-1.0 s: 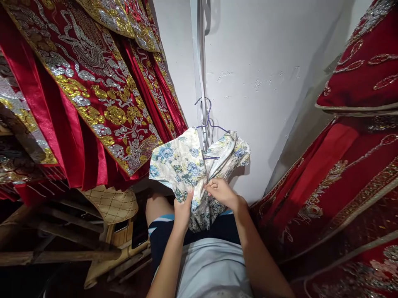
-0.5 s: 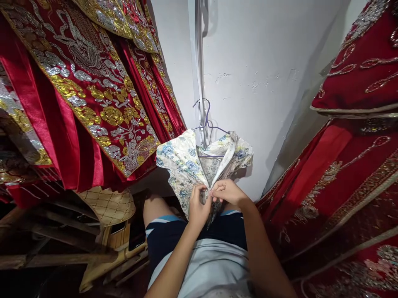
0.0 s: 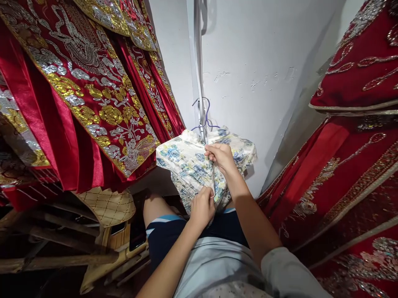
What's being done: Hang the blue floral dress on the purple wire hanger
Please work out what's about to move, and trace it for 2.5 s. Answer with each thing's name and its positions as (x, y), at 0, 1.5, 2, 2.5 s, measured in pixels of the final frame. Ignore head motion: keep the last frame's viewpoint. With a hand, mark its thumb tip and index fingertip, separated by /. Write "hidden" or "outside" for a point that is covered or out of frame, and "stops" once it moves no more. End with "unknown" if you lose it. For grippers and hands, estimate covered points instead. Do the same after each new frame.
blue floral dress: (203, 167) (210, 184) (207, 203) (213, 211)
left hand: (209, 200)/(213, 201) (182, 170)/(182, 173) (210, 175)/(214, 165) (183, 210)/(174, 213)
right hand: (204, 144)/(207, 150) (220, 184)/(227, 189) unknown

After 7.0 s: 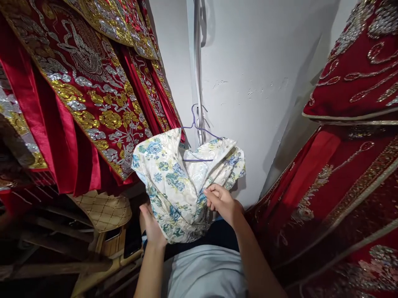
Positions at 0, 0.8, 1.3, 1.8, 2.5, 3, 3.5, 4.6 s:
blue floral dress: (185, 184) (195, 178) (194, 175) (199, 178) (198, 176) (209, 187) (207, 212) (223, 178)
left hand: (155, 199)/(170, 185) (198, 206)/(192, 196) (203, 197)/(203, 197) (190, 164)/(190, 157) unknown
right hand: (203, 190)/(206, 197) (196, 202)/(199, 205) (201, 155)/(203, 162) (196, 141)/(199, 147) (204, 185)/(209, 188) (210, 201)/(213, 204) unknown

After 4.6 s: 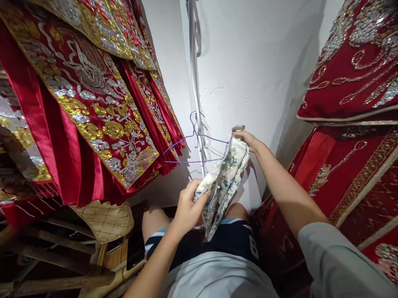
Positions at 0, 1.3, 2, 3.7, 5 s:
blue floral dress: (224, 180) (202, 185) (203, 186) (197, 183) (198, 180)
purple wire hanger: (196, 145) (196, 139) (180, 139) (199, 139) (202, 146)
left hand: (207, 190)/(206, 192) (168, 147)/(164, 150) (172, 142)/(167, 151) (184, 206)/(179, 203) (195, 208)/(187, 204)
right hand: (232, 134)/(233, 135) (218, 140)/(227, 144) (208, 144)/(204, 141) (249, 143)/(244, 147) (211, 201)/(213, 209)

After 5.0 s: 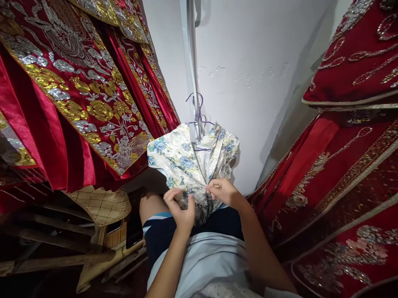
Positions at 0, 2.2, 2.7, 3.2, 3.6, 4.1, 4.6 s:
blue floral dress: (194, 168) (207, 170) (215, 197) (215, 210) (217, 190) (229, 184) (193, 178)
purple wire hanger: (199, 127) (199, 127) (199, 127) (199, 127) (199, 127) (199, 127) (184, 120)
left hand: (190, 194)/(182, 190) (173, 163)/(175, 165) (220, 174)/(222, 177) (209, 210)/(211, 208) (185, 191)/(184, 191) (230, 182)/(222, 188) (160, 150)/(160, 153)
right hand: (206, 188)/(208, 195) (210, 173)/(213, 181) (203, 173)/(199, 178) (218, 188)/(213, 199) (248, 166)/(246, 166) (241, 129)/(240, 131) (216, 136)/(216, 137)

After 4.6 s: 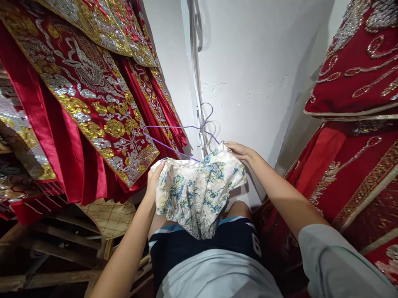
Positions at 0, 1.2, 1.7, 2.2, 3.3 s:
blue floral dress: (199, 189) (216, 191) (213, 207) (224, 210) (214, 206)
purple wire hanger: (190, 137) (218, 137) (228, 127) (223, 167) (215, 179)
left hand: (167, 162)/(167, 165) (174, 171)/(176, 171) (176, 176)/(178, 175) (166, 167)/(171, 164) (168, 153)/(167, 152)
right hand: (220, 146)/(221, 146) (243, 154)/(241, 159) (246, 160)/(236, 161) (252, 180)/(252, 193) (245, 196)/(250, 207)

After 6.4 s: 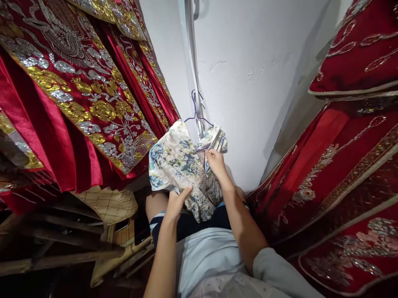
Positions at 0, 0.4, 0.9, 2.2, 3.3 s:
blue floral dress: (188, 170) (187, 171) (206, 172) (195, 163) (199, 166)
left hand: (190, 190)/(185, 183) (169, 185)/(155, 186) (178, 132)/(175, 125) (198, 181)/(197, 175) (205, 180)/(203, 180)
right hand: (206, 151)/(209, 160) (214, 142)/(217, 148) (205, 144)/(210, 147) (202, 176)/(206, 179) (198, 134)/(197, 141)

